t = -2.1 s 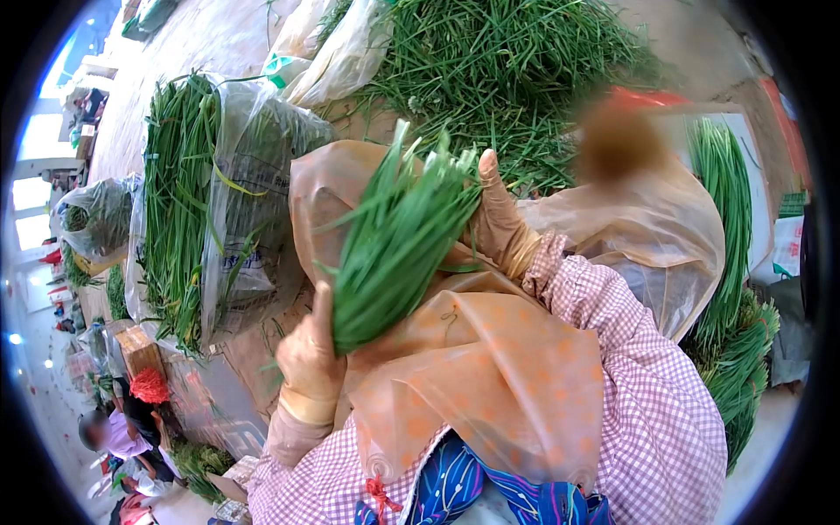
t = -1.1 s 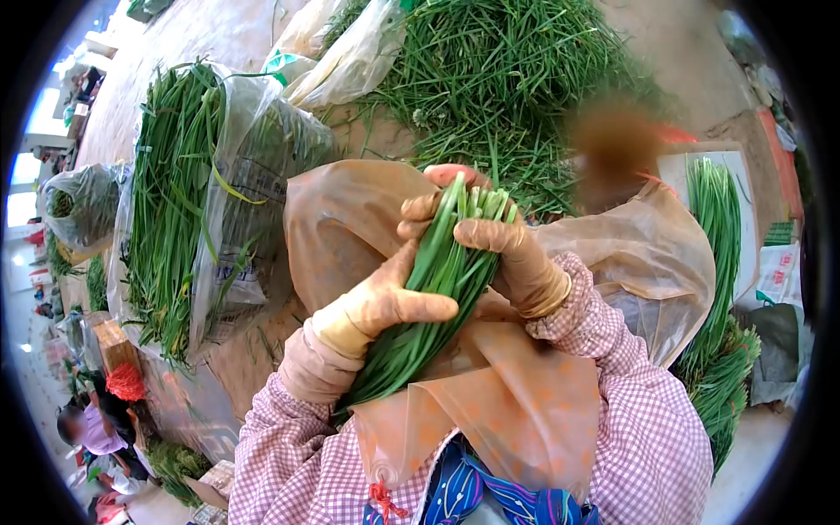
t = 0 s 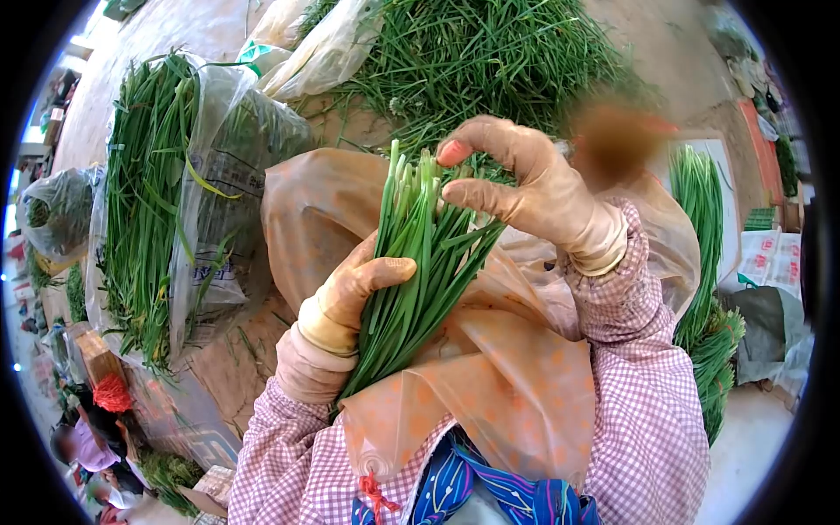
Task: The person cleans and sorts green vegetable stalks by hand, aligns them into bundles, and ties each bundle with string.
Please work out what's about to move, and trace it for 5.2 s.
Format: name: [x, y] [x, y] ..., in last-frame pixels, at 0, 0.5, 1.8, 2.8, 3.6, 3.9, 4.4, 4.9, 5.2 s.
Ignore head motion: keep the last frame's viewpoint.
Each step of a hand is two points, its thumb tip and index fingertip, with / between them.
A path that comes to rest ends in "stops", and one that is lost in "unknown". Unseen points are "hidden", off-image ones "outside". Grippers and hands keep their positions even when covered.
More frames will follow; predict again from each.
bunch of green chives: [417, 269] [414, 271] [409, 277] [414, 273] [435, 281] [441, 277] [448, 274] [433, 270] [428, 273]
left hand: [412, 263]/[438, 216] [405, 257]/[437, 217] [398, 260]/[431, 219] [394, 263]/[433, 208] [414, 271]/[436, 218] [427, 276]/[445, 219] [473, 310]/[482, 244] [449, 302]/[459, 233] [453, 307]/[463, 236]
right hand: [452, 196]/[453, 164] [452, 164]/[458, 168] [421, 241]/[433, 220] [614, 44]/[615, 43] [464, 179]/[467, 177] [506, 259]/[519, 232] [496, 235]/[504, 227] [529, 232]/[537, 195] [463, 251]/[473, 230]

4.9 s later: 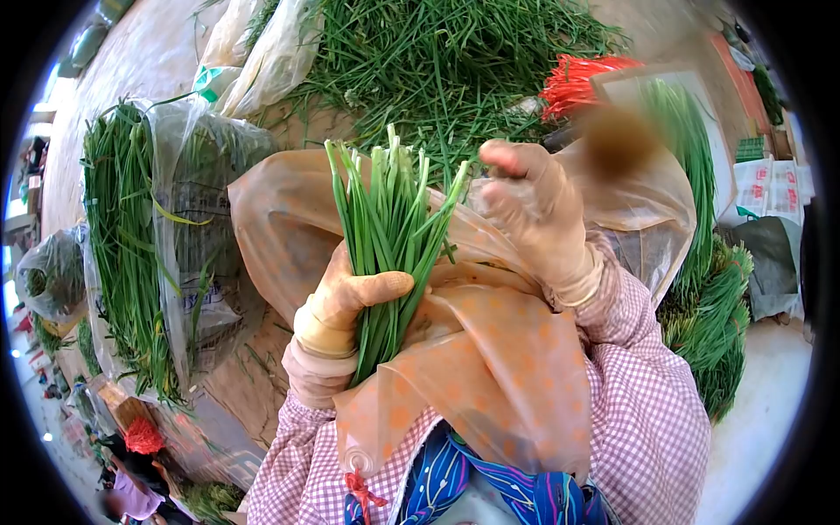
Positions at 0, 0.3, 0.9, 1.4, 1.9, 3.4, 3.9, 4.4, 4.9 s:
bunch of green chives: [391, 256] [384, 260] [395, 260] [436, 182] [400, 120] [276, 77] [291, 189] [295, 192] [302, 186]
left hand: [409, 287]/[417, 211] [411, 291]/[418, 215] [414, 287]/[424, 215] [403, 298]/[418, 216] [424, 176]/[431, 236] [359, 235]/[375, 203] [327, 341]/[341, 296] [329, 341]/[334, 308] [325, 345]/[337, 307]
right hand: [483, 197]/[488, 155] [420, 230]/[428, 206] [439, 182]/[392, 133] [539, 17]/outside [408, 295]/[377, 276] [488, 193]/[476, 188] [454, 190]/[445, 153] [364, 141]/[348, 98] [357, 145]/[344, 113]

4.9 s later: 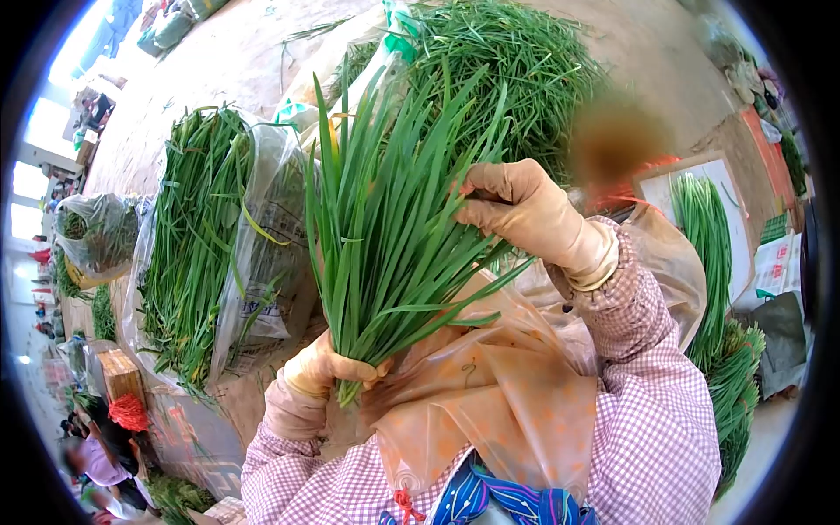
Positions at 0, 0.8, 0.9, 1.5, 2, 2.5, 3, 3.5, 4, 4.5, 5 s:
bunch of green chives: [387, 236] [378, 242] [370, 241] [365, 241] [376, 245] [377, 245] [397, 249] [425, 263] [426, 266] [411, 274] [428, 263]
left hand: [377, 374]/[393, 344] [359, 367]/[379, 337] [357, 369]/[379, 337] [355, 370]/[383, 329] [360, 374]/[384, 340] [362, 365]/[385, 329] [379, 384]/[396, 346] [391, 380]/[399, 354] [389, 378]/[399, 356] [383, 380]/[399, 353] [393, 375]/[402, 348]
right hand: [454, 216]/[445, 188] [475, 201]/[471, 186] [456, 207]/[451, 196] [438, 236]/[434, 206] [434, 247]/[442, 237] [500, 237]/[499, 212] [536, 195]/[521, 193] [475, 198]/[473, 155] [520, 115]/[521, 107] [448, 238]/[443, 207] [480, 212]/[484, 208]

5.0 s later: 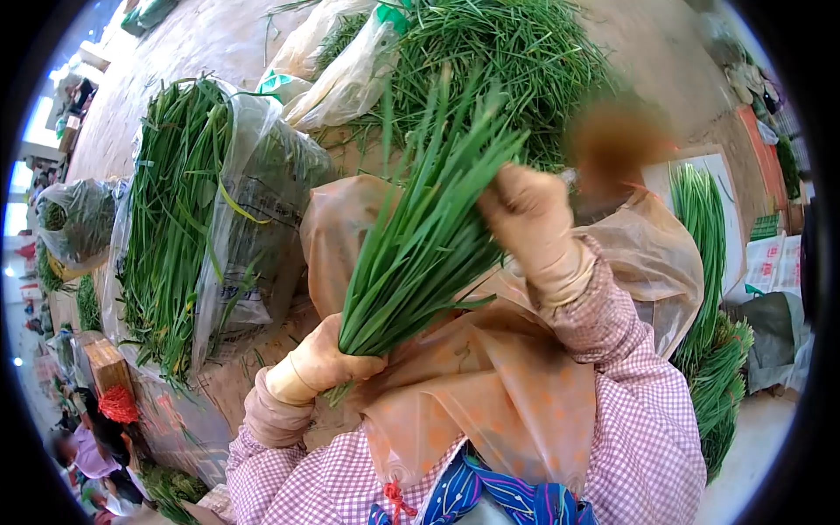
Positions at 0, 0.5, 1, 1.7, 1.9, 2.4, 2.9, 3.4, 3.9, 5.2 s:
bunch of green chives: [420, 243] [428, 253] [454, 245] [466, 258] [469, 265] [438, 233] [436, 243] [434, 253] [427, 257] [444, 256]
left hand: [384, 364]/[392, 334] [387, 368]/[392, 328] [388, 368]/[394, 332] [387, 367]/[393, 325] [390, 365]/[398, 323] [337, 319]/[340, 270] [338, 322]/[331, 264] [352, 314]/[335, 266] [347, 318]/[337, 269] [357, 315]/[340, 266]
right hand: [480, 190]/[485, 185] [457, 230]/[464, 216] [612, 111]/[610, 87] [600, 65]/[589, 72] [551, 160]/[538, 165] [544, 155]/[539, 158] [593, 199]/[571, 210] [565, 192]/[560, 197] [482, 206]/[488, 190] [582, 175]/[571, 179]

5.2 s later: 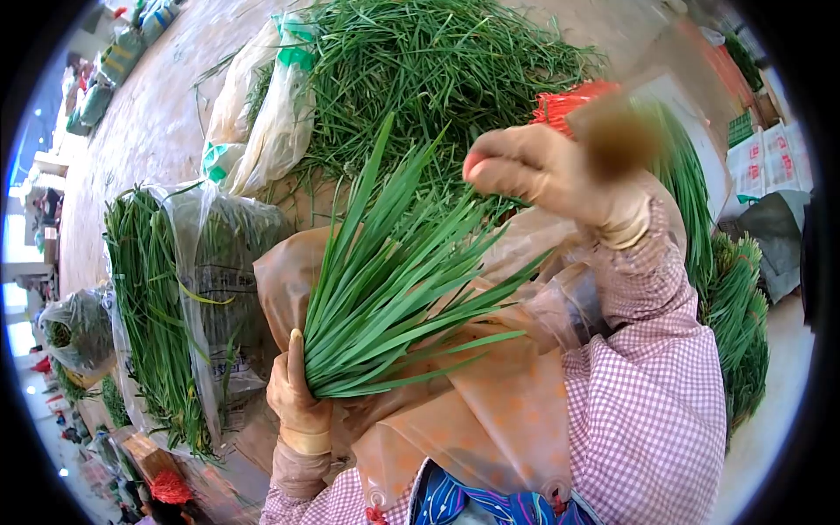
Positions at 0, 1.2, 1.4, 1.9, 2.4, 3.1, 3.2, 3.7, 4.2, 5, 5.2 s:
bunch of green chives: [387, 289] [309, 264] [290, 270] [326, 264] [330, 255] [536, 227] [583, 248] [762, 316] [752, 274] [675, 174] [681, 168]
left hand: [326, 364]/[290, 329] [314, 376]/[300, 340] [321, 391]/[321, 357] [338, 403]/[354, 361] [333, 397]/[350, 362] [465, 387]/[469, 334] [511, 380]/[504, 331] [667, 193]/[655, 193] [705, 191]/[686, 202] [663, 124]/[653, 149] [548, 67]/[542, 82]
right hand: [472, 176]/[473, 179] [536, 86]/[525, 85] [513, 134]/[512, 123] [386, 233]/[389, 220] [374, 247]/[382, 248] [464, 300]/[416, 280] [507, 296]/[470, 268] [743, 332]/[742, 287] [744, 275]/[738, 253] [677, 165]/[674, 151] [685, 166]/[676, 152]

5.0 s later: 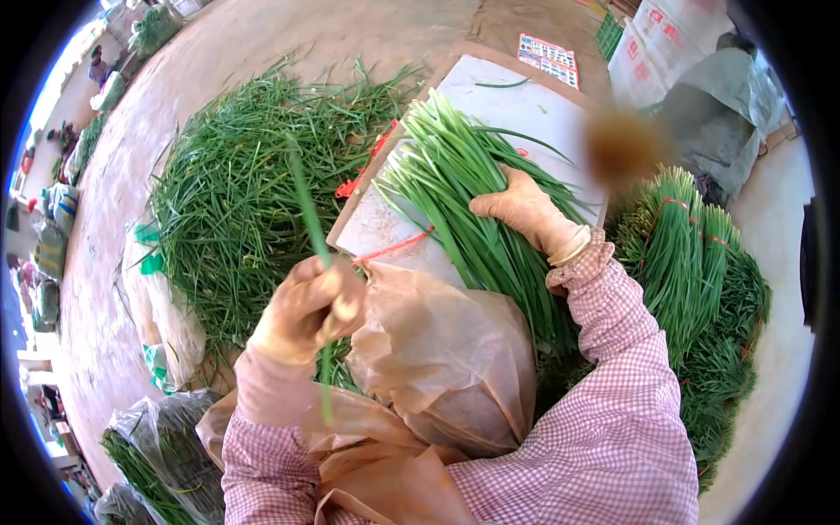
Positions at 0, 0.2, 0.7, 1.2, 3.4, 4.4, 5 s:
bunch of green chives: [488, 210] [488, 201] [598, 166] [607, 133] [430, 228] hidden hidden
clear plastic bag of chives: [164, 453] [164, 453] [164, 453] [164, 453] [164, 453] [184, 521] [180, 487]
left hand: [324, 271]/[337, 308] [260, 228]/[280, 229] [435, 139]/[442, 126] [413, 160]/[444, 163] [392, 173]/[392, 169] outside/[148, 522] [116, 458]/[107, 446]
right hand: [476, 206]/[482, 173] [485, 203]/[481, 177] [583, 179]/[563, 160] [583, 147]/[583, 133] [411, 202]/[406, 170] [180, 520]/[173, 517] [179, 511]/[173, 507]

